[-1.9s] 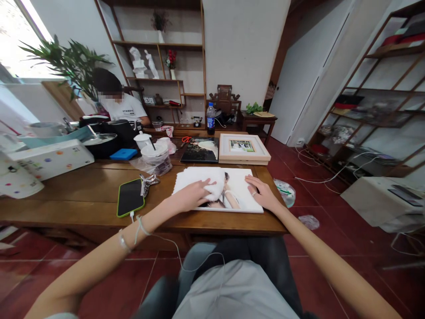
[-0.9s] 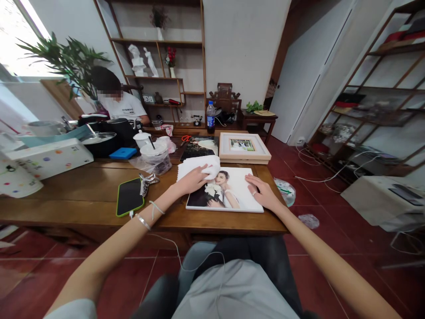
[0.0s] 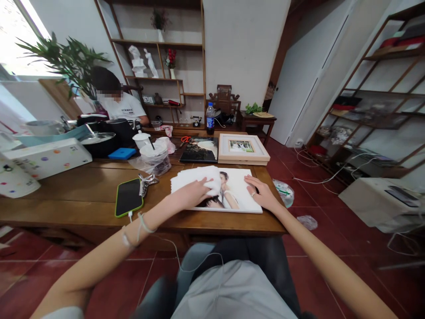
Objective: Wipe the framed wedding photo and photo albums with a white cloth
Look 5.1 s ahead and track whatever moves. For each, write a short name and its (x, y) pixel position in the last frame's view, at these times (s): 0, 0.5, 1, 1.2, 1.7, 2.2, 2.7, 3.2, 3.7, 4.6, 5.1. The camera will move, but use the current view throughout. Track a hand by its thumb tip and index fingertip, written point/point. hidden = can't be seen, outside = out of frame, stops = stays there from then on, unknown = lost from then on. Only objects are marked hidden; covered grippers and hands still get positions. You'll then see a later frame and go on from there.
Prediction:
white cloth: (197, 181) (195, 174) (191, 210) (195, 188) (202, 173) (211, 204) (211, 171) (210, 200) (215, 179) (223, 208) (220, 173)
left hand: (211, 195)/(210, 197) (207, 185)/(209, 184) (200, 233)/(205, 232) (208, 203)/(209, 204) (217, 186)/(218, 186) (224, 226)/(223, 222) (225, 184)/(222, 181) (223, 221)/(224, 220) (227, 195)/(227, 194) (235, 233)/(236, 228) (236, 184)/(237, 181)

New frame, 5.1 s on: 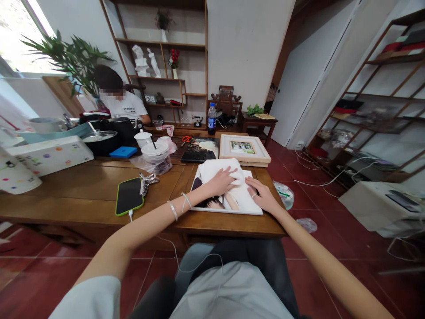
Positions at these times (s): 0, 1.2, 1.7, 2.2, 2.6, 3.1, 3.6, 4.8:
white cloth: (221, 174) (228, 173) (233, 213) (222, 188) (226, 176) (226, 207) (222, 173) (211, 171)
left hand: (237, 185)/(238, 182) (244, 185)/(244, 181) (243, 238)/(244, 234) (236, 203)/(238, 200) (242, 189)/(242, 185) (237, 229)/(237, 227) (236, 185)/(237, 181) (224, 183)/(226, 180)
right hand: (248, 189)/(242, 182) (252, 185)/(248, 175) (255, 181)/(248, 175) (249, 188)/(243, 182) stops

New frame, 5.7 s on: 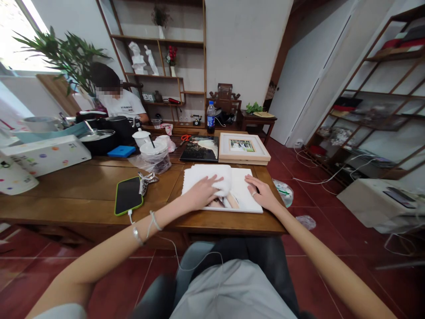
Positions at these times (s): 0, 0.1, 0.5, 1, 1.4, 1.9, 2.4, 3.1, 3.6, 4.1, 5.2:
white cloth: (207, 181) (205, 174) (202, 179) (224, 191) (203, 173) (180, 179) (180, 178) (179, 178) (179, 177) (186, 182) (185, 184)
white wedding photo plaque with gold stand: (224, 189) (225, 190) (225, 189) (224, 189) (225, 188) (224, 188) (226, 187) (243, 148) (271, 180) (246, 187) (229, 187)
left hand: (219, 195)/(223, 194) (218, 185)/(222, 183) (214, 194)/(218, 193) (236, 209)/(240, 206) (219, 185)/(221, 183) (191, 186)/(192, 192) (191, 186)/(191, 192) (187, 186)/(185, 196) (187, 187)/(185, 197) (196, 196)/(196, 201) (200, 199)/(201, 197)
right hand: (249, 187)/(243, 181) (249, 187)/(243, 181) (249, 187)/(243, 181) (250, 186)/(244, 178) (249, 187)/(245, 179) (211, 220)/(210, 185) (208, 202)/(199, 191) (260, 169)/(257, 153) (291, 186)/(296, 178) (261, 189)/(268, 185) (255, 198)/(263, 199)

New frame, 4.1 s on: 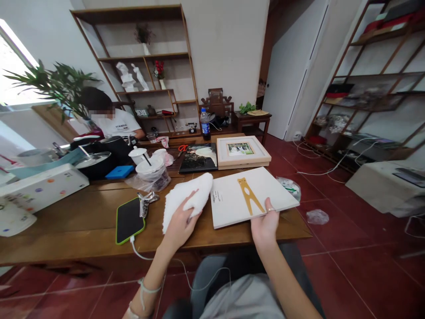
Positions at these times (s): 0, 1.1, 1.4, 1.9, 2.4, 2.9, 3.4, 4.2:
white cloth: (187, 198) (186, 200) (186, 199) (188, 185) (199, 183) (204, 216) (203, 180) (205, 204)
white wedding photo plaque with gold stand: (250, 194) (232, 195) stops
left hand: (199, 212)/(200, 217) (203, 214)/(205, 211) (202, 213)/(205, 209) (193, 197)/(204, 189) (208, 193)/(214, 190) (212, 239)/(224, 235) (219, 190)/(219, 188) (222, 217)/(226, 211)
right hand: (267, 195)/(273, 189) (261, 204)/(270, 204) (253, 188)/(256, 185) (248, 187)/(244, 180) (248, 188)/(244, 180) (246, 189)/(243, 182) stops

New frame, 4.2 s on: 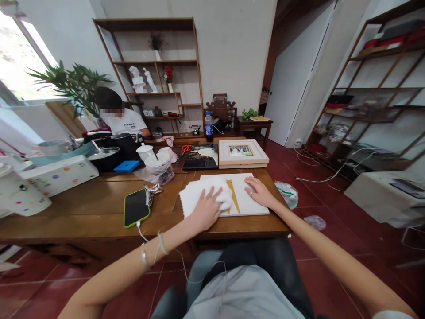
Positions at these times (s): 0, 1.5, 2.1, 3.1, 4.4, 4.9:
white cloth: (205, 197) (221, 182) (225, 188) (231, 196) (215, 181) (207, 218)
left hand: (220, 208)/(224, 204) (234, 193)/(238, 189) (239, 200)/(241, 195) (245, 210)/(247, 206) (227, 193)/(231, 190) (218, 244)/(220, 245)
right hand: (246, 188)/(243, 181) (247, 189)/(242, 181) (250, 187)/(243, 181) (254, 187)/(245, 181) (248, 189)/(244, 181) (247, 189)/(244, 181)

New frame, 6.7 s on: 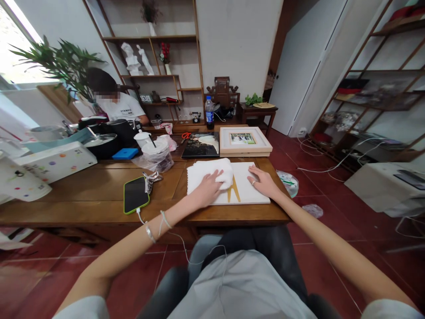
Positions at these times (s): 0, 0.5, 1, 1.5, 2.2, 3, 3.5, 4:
white cloth: (210, 175) (222, 183) (222, 178) (226, 192) (233, 186) (234, 167) (241, 211) (224, 167)
left hand: (221, 188)/(226, 185) (230, 196)/(237, 193) (232, 192)/(237, 187) (237, 209)/(241, 204) (245, 200)/(248, 198) (249, 177)/(251, 174) (252, 232)/(257, 231) (238, 176)/(241, 171)
right hand: (249, 178)/(246, 170) (249, 178)/(246, 170) (249, 178)/(246, 170) (250, 178)/(246, 169) (254, 175)/(247, 169) (260, 170)/(255, 163) (255, 172)/(250, 167) (252, 176)/(246, 170)

